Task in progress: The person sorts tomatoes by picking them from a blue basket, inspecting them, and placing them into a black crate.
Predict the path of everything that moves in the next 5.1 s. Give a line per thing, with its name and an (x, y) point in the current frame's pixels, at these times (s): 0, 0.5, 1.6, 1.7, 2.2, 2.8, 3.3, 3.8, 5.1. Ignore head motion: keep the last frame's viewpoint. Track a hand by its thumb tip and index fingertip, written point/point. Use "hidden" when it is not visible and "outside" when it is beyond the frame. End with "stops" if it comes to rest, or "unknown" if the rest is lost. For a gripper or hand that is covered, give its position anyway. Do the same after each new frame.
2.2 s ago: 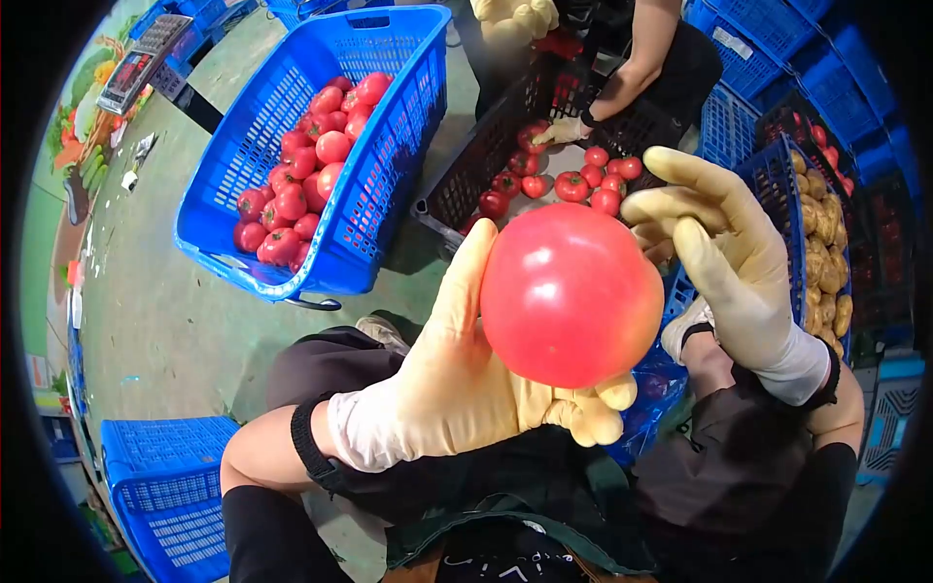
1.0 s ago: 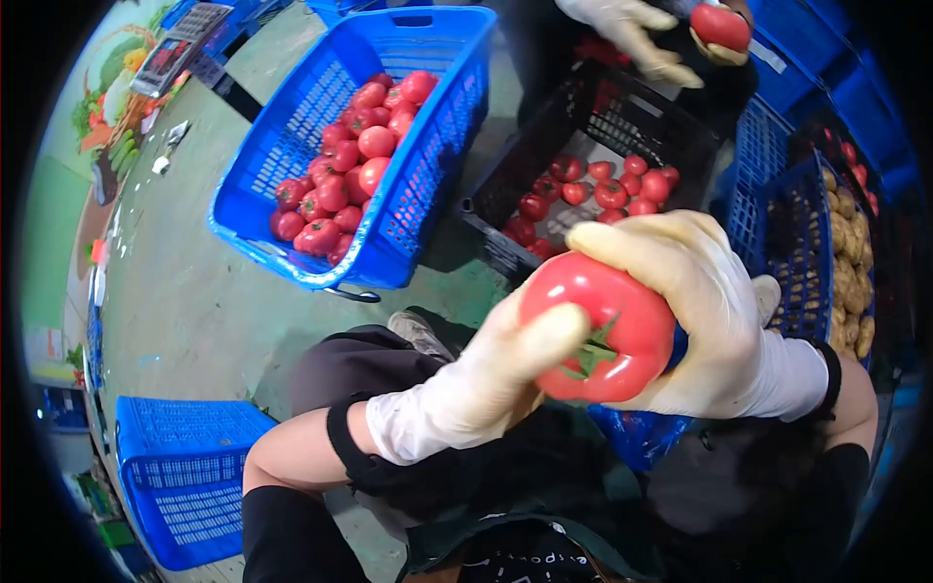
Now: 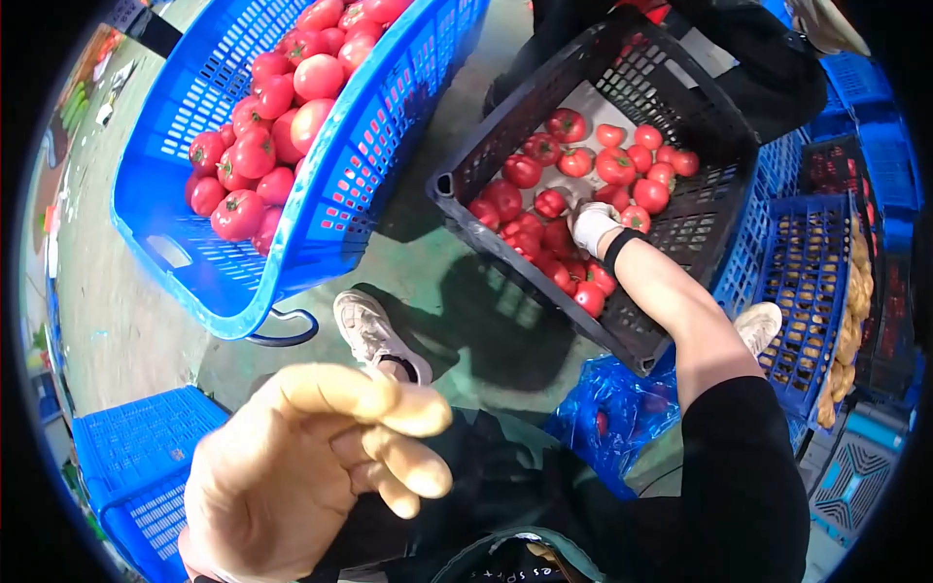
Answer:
red tomato with green stem: hidden (570, 259) (382, 471) (400, 468) outside outside (444, 538) outside hidden
large red tomato: hidden hidden hidden (594, 228) (745, 573) outside (758, 513) hidden hidden
left hand: (228, 393)/(373, 381) (324, 332)/(432, 323) (214, 345)/(397, 374) (214, 365)/(437, 362) unknown
right hand: (590, 257)/(584, 226) (580, 205)/(567, 212) (596, 235)/(582, 204) (629, 273)/(592, 189) unknown

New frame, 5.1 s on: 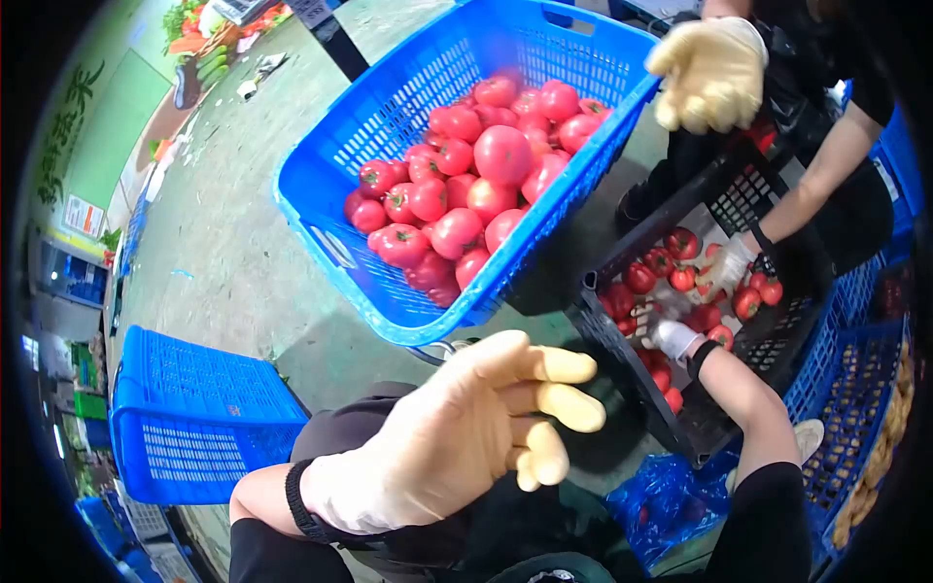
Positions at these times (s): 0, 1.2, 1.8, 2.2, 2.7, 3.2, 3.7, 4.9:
small red tomato: hidden (655, 342) (636, 382) (587, 453) outside outside outside (678, 516)
large red tomato with a scar line: hidden hidden hidden (740, 355) (768, 562) outside hidden (828, 538)
left hand: (498, 333)/(583, 369) (567, 352)/(582, 352) (578, 327)/(622, 323) (579, 351)/(642, 413) outside/(727, 556) (745, 563)/outside outside/(746, 566) (725, 446)/(730, 477)
right hand: (641, 352)/(625, 345) (677, 322)/(657, 308) (650, 346)/(648, 316) (744, 402)/(737, 299) unknown

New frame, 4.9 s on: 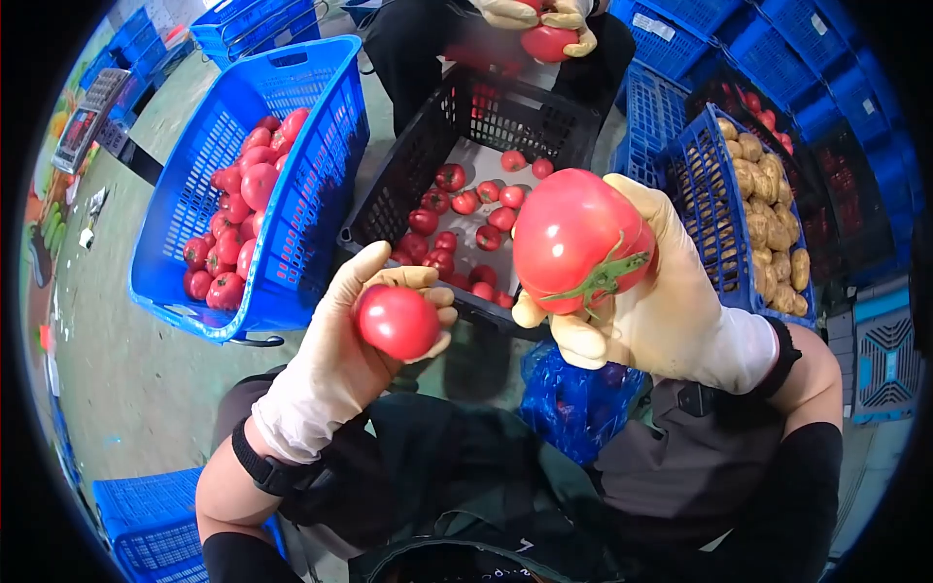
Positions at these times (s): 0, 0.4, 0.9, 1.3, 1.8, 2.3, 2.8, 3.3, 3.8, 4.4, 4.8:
small red tomato: (397, 321) (399, 293) (389, 294) (390, 300) (421, 292) (525, 308) (540, 385) (362, 345) (720, 166) hidden hidden
large red tomato with a scar line: (582, 242) (574, 244) (831, 169) (838, 355) (748, 365) (749, 349) stops
left hand: (369, 242)/(427, 271) (371, 244)/(429, 273) (356, 248)/(408, 271) (368, 253)/(404, 279) (409, 265)/(424, 265) (542, 338)/(513, 270) (553, 455)/(547, 310) (400, 402)/(324, 277) (417, 364)/(406, 291) (430, 392)/(435, 344) (368, 443)/(378, 377)
right hand: (625, 168)/(520, 230) (634, 161)/(524, 234) (873, 154)/(822, 121) (859, 345)/(835, 332) (746, 355)/(750, 369) (757, 365)/(761, 364) (874, 260)/(869, 210) (361, 401)/(352, 296) (728, 179)/(712, 172) (674, 229)/(649, 176) (456, 244)/(464, 236)

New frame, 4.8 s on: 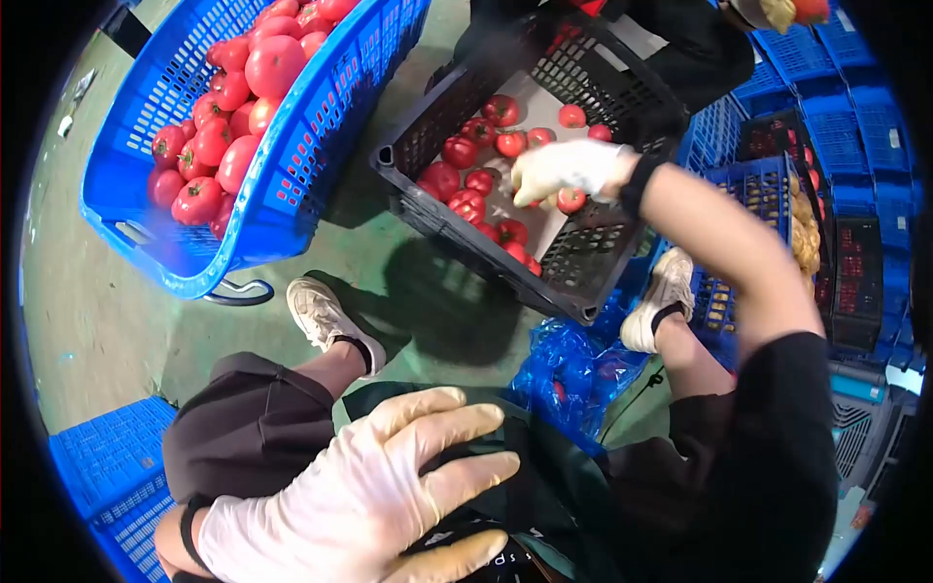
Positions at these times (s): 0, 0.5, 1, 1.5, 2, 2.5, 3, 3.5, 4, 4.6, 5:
red tomato with star-shaped stem: hidden hidden (560, 141) (691, 435) (668, 401) (701, 417) (526, 349) hidden hidden hidden hidden
medium red tomato with green stem: hidden hidden (569, 192) (652, 250) (776, 369) (778, 350) (756, 320) (699, 339) (561, 397) (622, 416) (677, 534)
round pink-red tomato: hidden hidden hidden (888, 228) (888, 228) (888, 228) (888, 228) (888, 228) (760, 165) (866, 316) hidden
left hand: (492, 543)/(514, 460) (447, 487)/(476, 410) (466, 446)/(464, 280) (627, 486)/(760, 319) (639, 454)/(750, 193) (650, 520)/(699, 138) (382, 198)/(654, 326) (83, 120)/(375, 55) (566, 276)/(609, 307) (703, 310)/(654, 296) (786, 500)/(724, 387)
right hand: (524, 205)/(530, 195) (479, 242)/(480, 238) (568, 102)/(523, 151) (798, 383)/(650, 355) (708, 445)/(825, 286) (804, 402)/(746, 249) (801, 225)/(702, 290) (703, 424)/(666, 278) (719, 194)/(771, 140) (732, 286)/(826, 199) (763, 498)/(810, 297)

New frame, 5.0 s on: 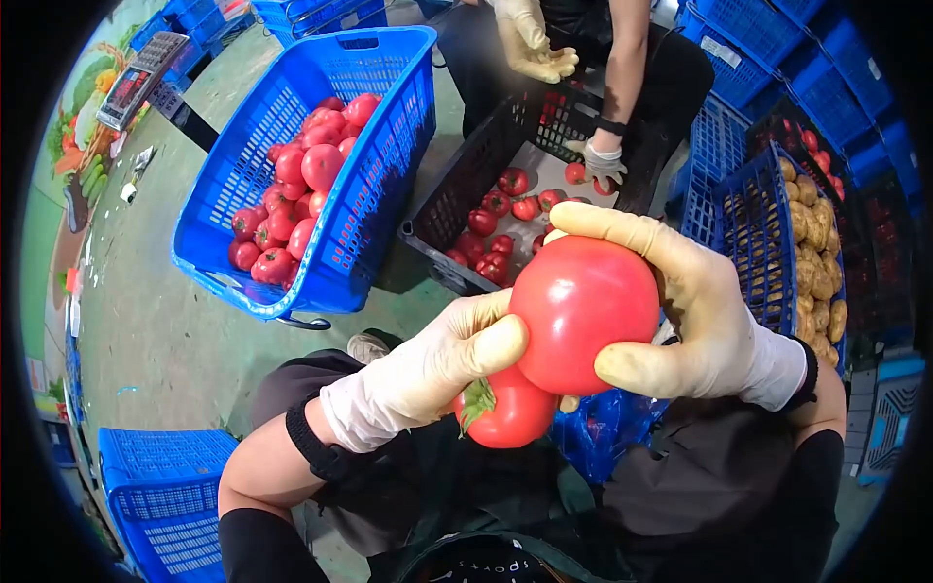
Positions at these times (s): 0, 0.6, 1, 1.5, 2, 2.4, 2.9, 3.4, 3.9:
medium red tomato with green stem: (504, 407) (494, 388) (496, 384) (482, 337) (470, 343) (467, 342) (456, 366) (423, 336) (451, 264)
round pink-red tomato: (583, 313) (585, 322) (576, 316) (587, 316) (547, 310) (562, 317) (431, 317) (363, 265) (183, 215)
left hand: (513, 329)/(581, 317) (544, 355)/(564, 311) (548, 356)/(561, 299) (553, 401)/(550, 234) (549, 397)/(539, 245) (536, 417)/(503, 222) (541, 400)/(498, 216) (398, 236)/(442, 244) (461, 294)/(461, 213)
right hand: (606, 395)/(573, 214) (597, 404)/(589, 222) (586, 400)/(595, 221) (594, 407)/(602, 217) (576, 415)/(590, 199) (573, 402)/(610, 230) (548, 349)/(512, 217) (551, 278)/(528, 279) (528, 342)/(517, 247)

